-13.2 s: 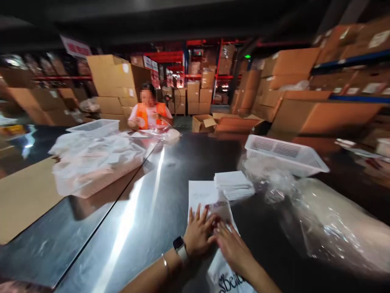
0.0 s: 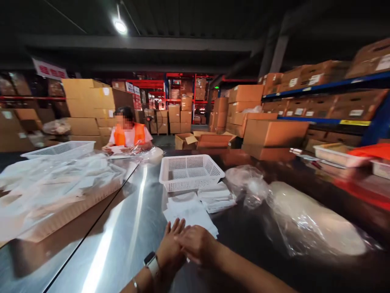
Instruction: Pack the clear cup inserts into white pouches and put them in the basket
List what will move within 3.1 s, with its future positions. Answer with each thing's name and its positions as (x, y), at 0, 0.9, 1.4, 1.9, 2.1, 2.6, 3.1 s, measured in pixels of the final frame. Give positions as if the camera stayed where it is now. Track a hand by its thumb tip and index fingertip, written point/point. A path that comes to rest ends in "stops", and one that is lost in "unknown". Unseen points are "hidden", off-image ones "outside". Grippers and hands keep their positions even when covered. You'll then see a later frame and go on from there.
clear cup insert: hidden hidden hidden (251, 191) (253, 192) (237, 242) hidden
left hand: (184, 234)/(187, 228) (187, 243)/(191, 228) (189, 240)/(191, 229) (189, 244)/(191, 227) (187, 243)/(190, 226) (189, 238)/(188, 237) (181, 234)/(184, 239)
right hand: (183, 245)/(173, 234) (251, 217)/(249, 220) unknown

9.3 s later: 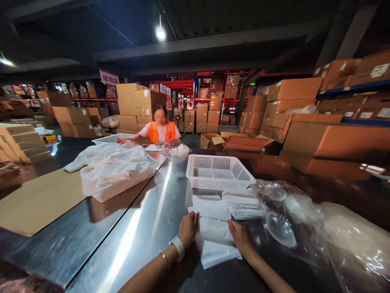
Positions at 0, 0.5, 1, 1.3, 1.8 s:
white pouch: (214, 225) (210, 208) (208, 208) (221, 206) (215, 167)
left hand: (197, 213)/(196, 222) (208, 216)/(210, 211) (205, 228)/(197, 209) (211, 237)/(210, 232) (216, 251)/(213, 253)
right hand: (227, 218)/(230, 233) (221, 213)/(216, 203) unknown

